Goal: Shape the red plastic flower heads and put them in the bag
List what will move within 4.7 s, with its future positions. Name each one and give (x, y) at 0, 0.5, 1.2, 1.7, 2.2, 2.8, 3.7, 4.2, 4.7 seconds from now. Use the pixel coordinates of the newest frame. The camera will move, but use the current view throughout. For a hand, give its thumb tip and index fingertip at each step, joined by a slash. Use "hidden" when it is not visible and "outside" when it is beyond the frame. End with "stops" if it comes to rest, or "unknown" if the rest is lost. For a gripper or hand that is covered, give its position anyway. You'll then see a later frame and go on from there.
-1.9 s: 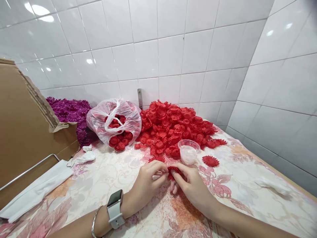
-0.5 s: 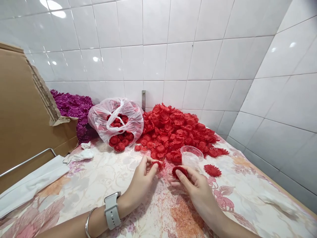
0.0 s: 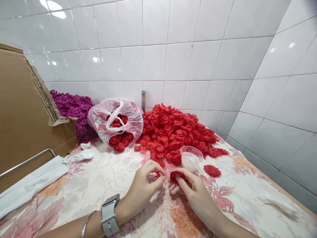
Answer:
stack of red plastic flower heads: (177, 177) (174, 178) (176, 176) (181, 175) (176, 175) (178, 181) (185, 173) (178, 173) (176, 178)
red plastic flower head: (158, 172) (156, 165) (156, 165) hidden hidden hidden hidden hidden hidden
red plastic flower head: hidden hidden (167, 177) (153, 173) (157, 166) (157, 166) hidden hidden hidden
red plastic flower head: hidden hidden hidden hidden hidden hidden (159, 171) (158, 177) (157, 166)
left hand: (163, 177)/(167, 179) (171, 184)/(172, 185) (169, 176)/(164, 179) (157, 171)/(157, 163) (171, 184)/(175, 185) (172, 185)/(173, 186) (163, 171)/(157, 176) (161, 173)/(163, 173) (173, 184)/(173, 184)
right hand: (173, 174)/(169, 175) (170, 178)/(169, 183) (172, 172)/(174, 180) (173, 172)/(172, 174) (173, 176)/(167, 174) (172, 181)/(180, 190) (177, 168)/(178, 177) (175, 172)/(169, 171) (172, 178)/(169, 186)

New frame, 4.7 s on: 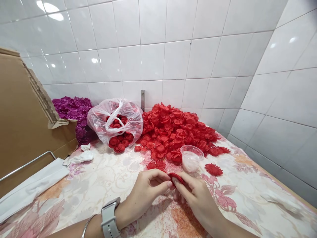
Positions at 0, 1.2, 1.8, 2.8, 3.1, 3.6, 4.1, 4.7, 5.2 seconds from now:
stack of red plastic flower heads: (176, 178) (178, 174) (176, 177) (177, 177) (177, 180) (175, 184) (180, 173) (180, 177) (179, 180)
left hand: (173, 184)/(174, 184) (162, 174)/(162, 172) (170, 183)/(173, 186) (174, 185)/(174, 184) (173, 185)/(174, 189) (171, 186)/(171, 188) (164, 177)/(163, 171) (165, 179)/(167, 173) (173, 184)/(174, 189)
right hand: (173, 178)/(170, 187) (174, 172)/(169, 172) (177, 176)/(172, 182) (178, 179)/(173, 184) (178, 183)/(175, 189) (173, 186)/(176, 195) (180, 173)/(174, 176) (179, 177)/(172, 176) (175, 179)/(178, 191)

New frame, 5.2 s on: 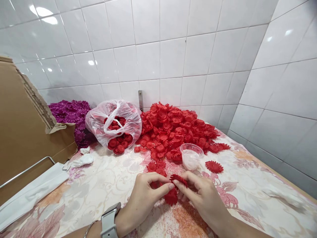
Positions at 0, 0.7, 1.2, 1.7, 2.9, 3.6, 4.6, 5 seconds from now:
stack of red plastic flower heads: (179, 180) (175, 184) (182, 172) (181, 176) (180, 178) (180, 176) (182, 177) (180, 178)
left hand: (173, 184)/(175, 189) (170, 185)/(173, 186) (158, 175)/(158, 171) (157, 177)/(165, 174) (174, 184)/(176, 189) (167, 175)/(168, 184) (163, 178)/(164, 176) (166, 181)/(169, 183)
right hand: (175, 179)/(179, 191) (173, 184)/(174, 192) (178, 171)/(174, 173) (178, 175)/(173, 177) (178, 181)/(172, 183) (179, 176)/(172, 176) (178, 177)/(171, 173) (183, 178)/(173, 177)

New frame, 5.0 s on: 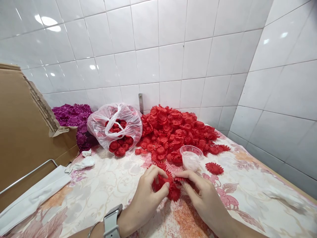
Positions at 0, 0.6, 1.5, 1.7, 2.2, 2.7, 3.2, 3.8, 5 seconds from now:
stack of red plastic flower heads: (180, 180) (178, 182) (177, 181) (180, 180) (181, 176) (179, 183) (181, 191) (175, 186) (182, 171)
red plastic flower head: hidden hidden (169, 178) (166, 176) (157, 177) hidden hidden hidden hidden
left hand: (167, 183)/(169, 184) (175, 187)/(173, 196) (171, 177)/(173, 188) (167, 173)/(170, 184) (163, 170)/(160, 177) (175, 186)/(174, 195) (179, 194)/(175, 198) (171, 182)/(172, 192) (158, 180)/(160, 173)
right hand: (183, 180)/(173, 179) (176, 182)/(175, 185) (178, 176)/(177, 181) (178, 170)/(181, 177) (176, 173)/(172, 172) (177, 181)/(171, 185) (185, 190)/(186, 197) (176, 186)/(178, 195) (176, 170)/(179, 176)

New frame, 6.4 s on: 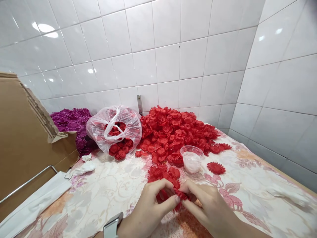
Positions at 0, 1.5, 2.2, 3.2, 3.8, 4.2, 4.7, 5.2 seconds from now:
stack of red plastic flower heads: (181, 195) (181, 179) (180, 190) (177, 185) (185, 179) (182, 182) (181, 192) (179, 193)
left hand: (180, 197)/(181, 200) (160, 180)/(161, 178) (178, 192)/(179, 201) (174, 185)/(174, 192) (164, 181)/(157, 181) (167, 185)/(168, 191) (180, 194)/(179, 196) (176, 197)/(181, 208)
right hand: (185, 195)/(182, 202) (175, 178)/(176, 182) (182, 189)/(178, 198) (175, 182)/(177, 190) (179, 173)/(180, 178) (177, 180)/(174, 182) (182, 192)/(186, 200) (182, 198)/(188, 204)

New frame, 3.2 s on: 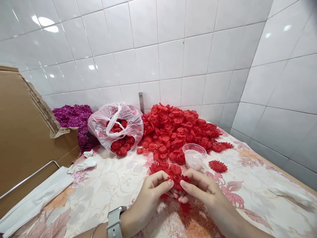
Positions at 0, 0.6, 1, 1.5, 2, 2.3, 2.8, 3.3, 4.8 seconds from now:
stack of red plastic flower heads: (180, 182) (188, 176) (184, 179) (184, 189) (181, 190) (177, 185) (177, 186) (180, 179) (178, 181)
left hand: (177, 181)/(176, 189) (166, 178)/(159, 178) (169, 182)/(170, 187) (182, 191)/(181, 193) (178, 193)/(183, 205) (175, 186)/(176, 201) (175, 187)/(177, 206) (166, 168)/(165, 179) (170, 171)/(168, 174)
right hand: (178, 179)/(180, 187) (181, 170)/(182, 175) (179, 177)/(176, 179) (185, 189)/(188, 197) (184, 194)/(190, 201) (179, 186)/(184, 197) (176, 182)/(183, 195) (182, 174)/(187, 187) (181, 173)/(182, 177)

